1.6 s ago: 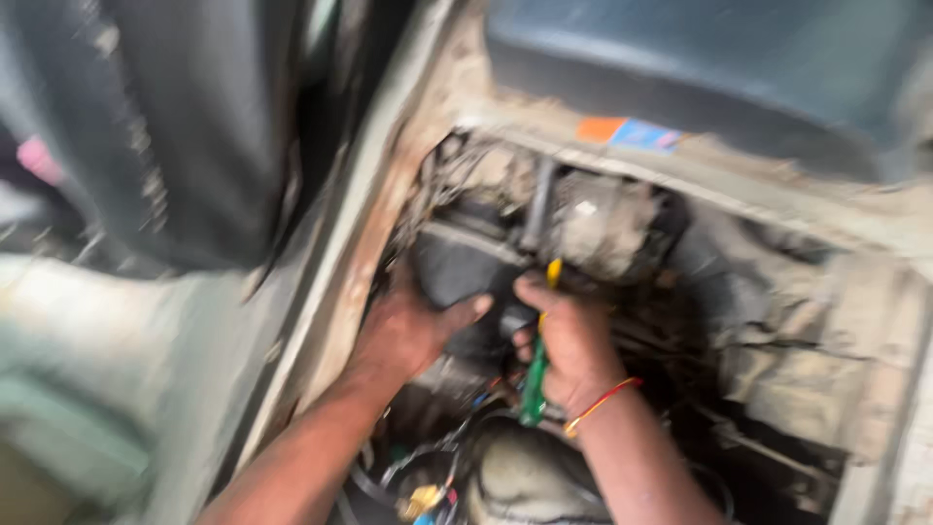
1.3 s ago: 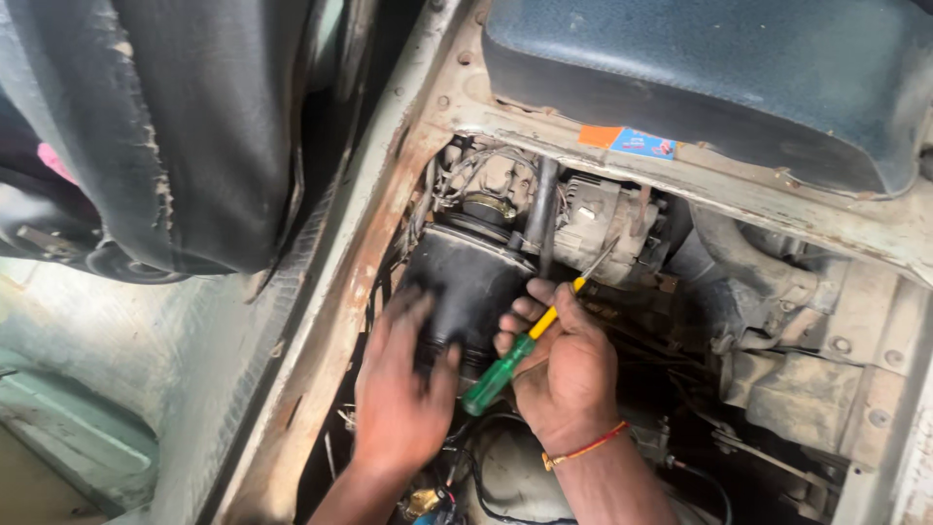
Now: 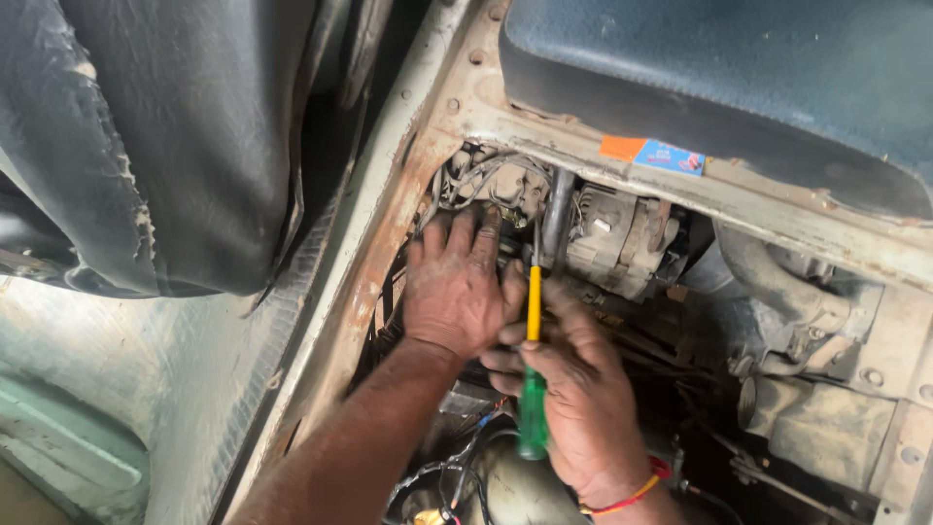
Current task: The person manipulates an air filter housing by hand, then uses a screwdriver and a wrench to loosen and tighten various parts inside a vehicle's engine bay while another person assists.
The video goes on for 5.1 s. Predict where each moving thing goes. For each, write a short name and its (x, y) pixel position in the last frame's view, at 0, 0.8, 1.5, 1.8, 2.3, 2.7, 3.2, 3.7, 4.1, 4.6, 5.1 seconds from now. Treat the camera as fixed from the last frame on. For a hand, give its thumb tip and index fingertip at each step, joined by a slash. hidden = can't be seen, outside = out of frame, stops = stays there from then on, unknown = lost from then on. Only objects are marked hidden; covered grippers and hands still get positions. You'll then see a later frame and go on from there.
green-handled screwdriver with yellow shaft: (534, 344) (609, 274) (527, 329) (512, 343) (521, 353) (552, 345) (576, 186) (566, 160) (573, 155) (564, 160) (538, 171)
left hand: (514, 263)/(488, 201) (531, 283)/(479, 197) (530, 281)/(477, 195) (514, 275)/(484, 202) (531, 288)/(484, 224) (527, 290)/(478, 217) (525, 283)/(475, 213) (534, 279)/(486, 219) stops
right hand: (531, 348)/(535, 286) (635, 318)/(639, 255) (503, 354)/(525, 319) (478, 379)/(490, 344) (504, 370)/(516, 337) (569, 352)/(589, 315) (682, 76)/(645, 67) (648, 52)/(611, 71) (666, 47)/(602, 91) (664, 48)/(590, 73) (563, 46)/(536, 85)

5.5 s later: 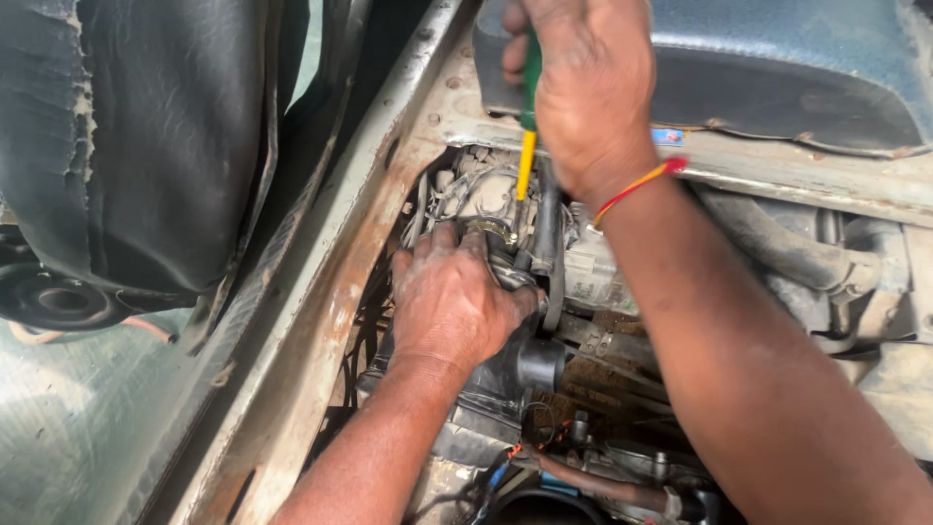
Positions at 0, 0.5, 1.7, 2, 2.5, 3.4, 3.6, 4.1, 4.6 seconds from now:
green-handled screwdriver with yellow shaft: (529, 131) (516, 127) (523, 134) (518, 142) (495, 225) (529, 222) (537, 221) (539, 209) (541, 196)
left hand: (532, 293)/(474, 235) (530, 293)/(471, 239) (533, 291)/(468, 240) (525, 296)/(466, 239) (521, 295)/(466, 239) (498, 279)/(471, 242) (522, 298)/(460, 241) (491, 281)/(471, 243) (518, 298)/(455, 233)
right hand: outside/(521, 31) outside/(503, 41) outside/(525, 41) outside/(514, 52) (513, 92)/(510, 166) (438, 242)/(469, 274) (573, 100)/(563, 176) (464, 250)/(481, 281) (637, 71)/(625, 163)

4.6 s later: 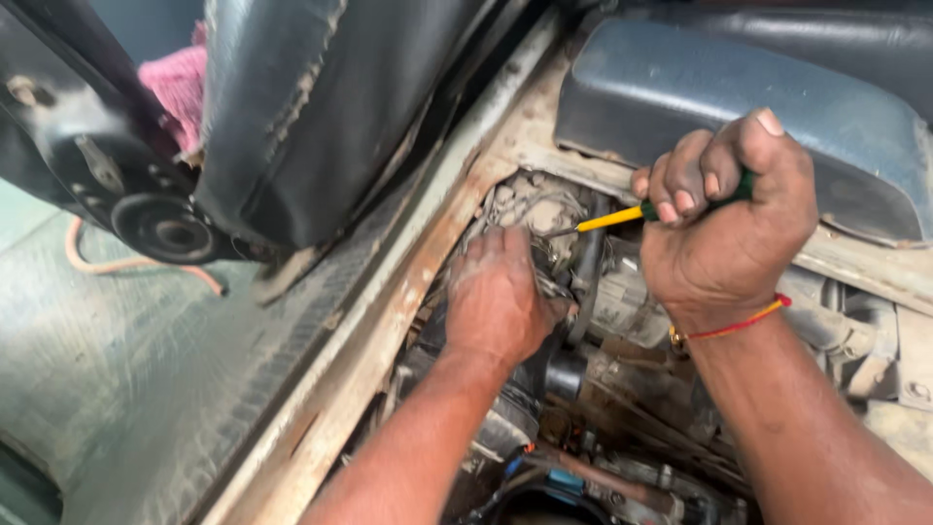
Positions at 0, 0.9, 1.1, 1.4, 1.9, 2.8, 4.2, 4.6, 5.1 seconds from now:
green-handled screwdriver with yellow shaft: (641, 211) (496, 260) (461, 271) (458, 247) (477, 167) hidden hidden (649, 145) (600, 163)
left hand: (573, 301)/(529, 234) (500, 236)/(492, 251) (484, 244)/(487, 250) (454, 249)/(470, 243) (507, 276)/(490, 231) (506, 259)/(502, 245) (488, 267)/(479, 241) (558, 294)/(531, 218) (566, 295)/(536, 235)
right hand: (753, 128)/(721, 197) (479, 205)/(491, 228) (420, 236)/(442, 234) (410, 223)/(427, 217) (450, 129)/(458, 128) (518, 67)/(516, 80) (422, 152)/(435, 148) outside/(696, 31) (663, 29)/(641, 64)

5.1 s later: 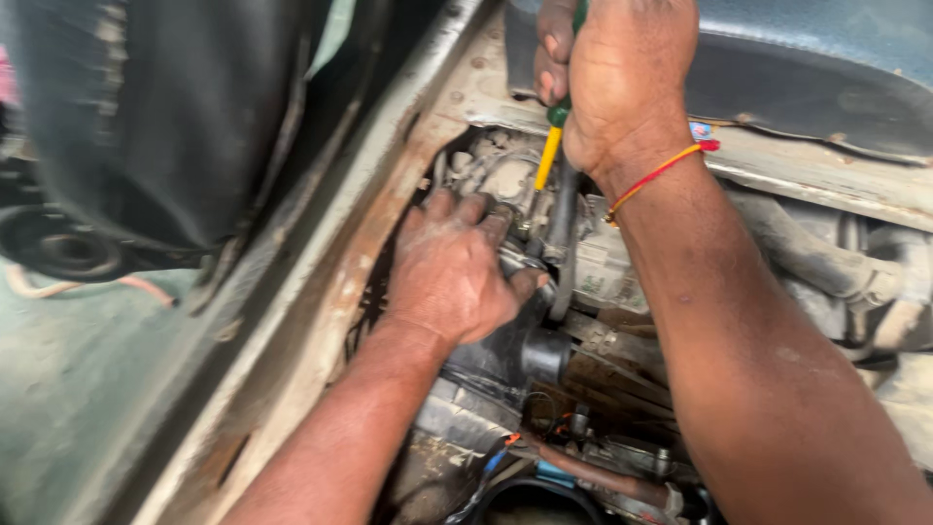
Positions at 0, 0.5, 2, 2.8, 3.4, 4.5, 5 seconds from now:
green-handled screwdriver with yellow shaft: (555, 128) hidden (554, 115) (554, 114) (562, 114) (516, 120) (564, 78)
left hand: (539, 283)/(502, 219) (544, 289)/(507, 220) (545, 287)/(523, 196) (545, 281)/(524, 195) (546, 281)/(525, 196) (547, 268)/(518, 198) (591, 116)/(555, 0)

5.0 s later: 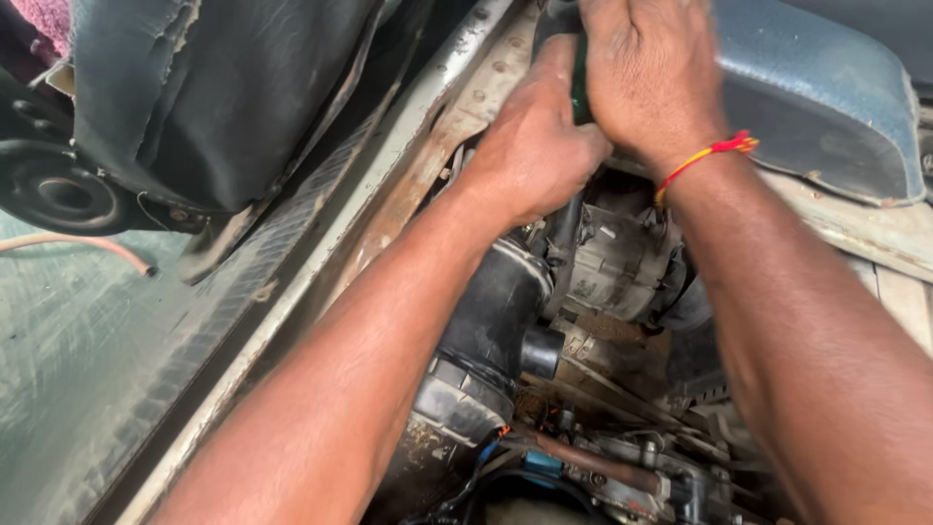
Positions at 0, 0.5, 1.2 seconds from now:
green-handled screwdriver with yellow shaft: (579, 99) (567, 145) (561, 143)
left hand: (598, 136)/(575, 33) (673, 78)/(652, 44) (653, 78)/(645, 36)

